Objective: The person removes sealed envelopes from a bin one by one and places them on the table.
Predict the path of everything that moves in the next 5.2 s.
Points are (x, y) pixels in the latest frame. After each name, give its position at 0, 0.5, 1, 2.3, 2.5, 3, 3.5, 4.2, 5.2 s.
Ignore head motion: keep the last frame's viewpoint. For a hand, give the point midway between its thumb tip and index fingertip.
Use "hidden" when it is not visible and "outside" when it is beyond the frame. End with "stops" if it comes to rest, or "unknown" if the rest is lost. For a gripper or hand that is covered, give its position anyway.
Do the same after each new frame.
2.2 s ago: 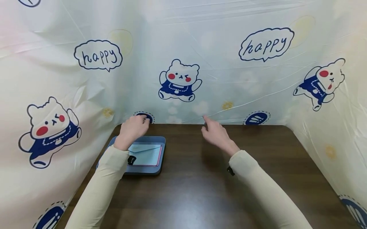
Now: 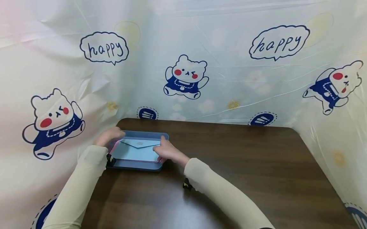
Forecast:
light blue envelope: (138, 151) (139, 150) (140, 148) (141, 148) (141, 148) (142, 145) (142, 144) (142, 144) (152, 143)
right hand: (153, 142) (151, 144) (151, 147) (151, 148) (151, 148) (155, 145) (157, 145) (159, 142) (167, 144)

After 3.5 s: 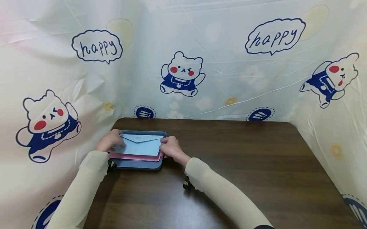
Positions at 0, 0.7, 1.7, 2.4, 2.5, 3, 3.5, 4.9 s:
light blue envelope: (138, 144) (139, 144) (147, 143) (157, 140) (158, 140) (163, 141) (169, 142) (187, 138)
left hand: (117, 140) (118, 140) (126, 137) (135, 137) (136, 136) (143, 138) (149, 141) (155, 167)
right hand: (154, 144) (157, 140) (165, 143) (174, 140) (175, 140) (181, 141) (187, 141) (204, 138)

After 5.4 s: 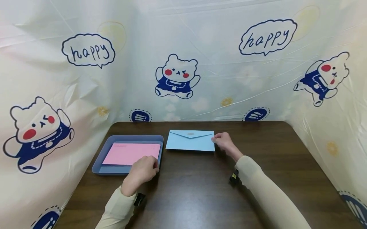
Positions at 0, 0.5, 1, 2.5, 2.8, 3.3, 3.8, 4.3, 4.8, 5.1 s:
right hand: (207, 140) (209, 140) (210, 141) (211, 142) (211, 142) (210, 142) (211, 142) (210, 142) (198, 149) (195, 151)

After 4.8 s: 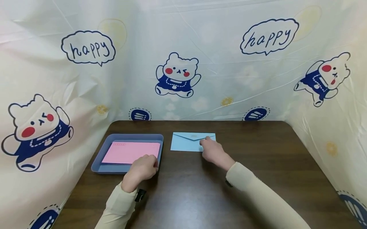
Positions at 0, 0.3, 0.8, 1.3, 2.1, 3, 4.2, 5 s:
light blue envelope: (194, 142) (194, 142) (194, 142) (194, 139) (194, 134) (194, 130) stops
right hand: (198, 148) (195, 151) (197, 155) (196, 152) (196, 148) (195, 143) stops

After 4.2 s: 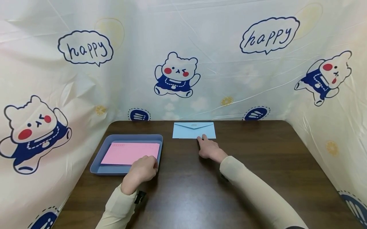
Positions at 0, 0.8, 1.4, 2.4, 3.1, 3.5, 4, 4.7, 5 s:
left hand: (150, 170) (150, 170) (150, 170) (148, 164) (118, 149) (110, 148) (106, 149) (104, 153) unknown
right hand: (194, 143) (193, 142) (187, 140) (172, 140) (155, 144) (146, 150) (142, 154) stops

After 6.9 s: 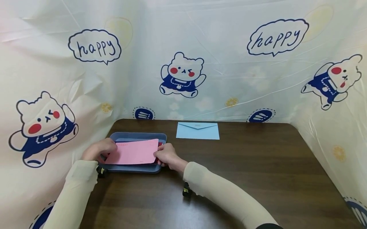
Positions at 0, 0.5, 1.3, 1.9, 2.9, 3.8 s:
pink envelope: (132, 153) (134, 152) (137, 149) (139, 150) (142, 148) (152, 147)
left hand: (108, 150) (108, 148) (108, 145) (109, 144) (113, 140) (121, 140)
right hand: (148, 155) (150, 154) (153, 153) (157, 154) (160, 152) (171, 150)

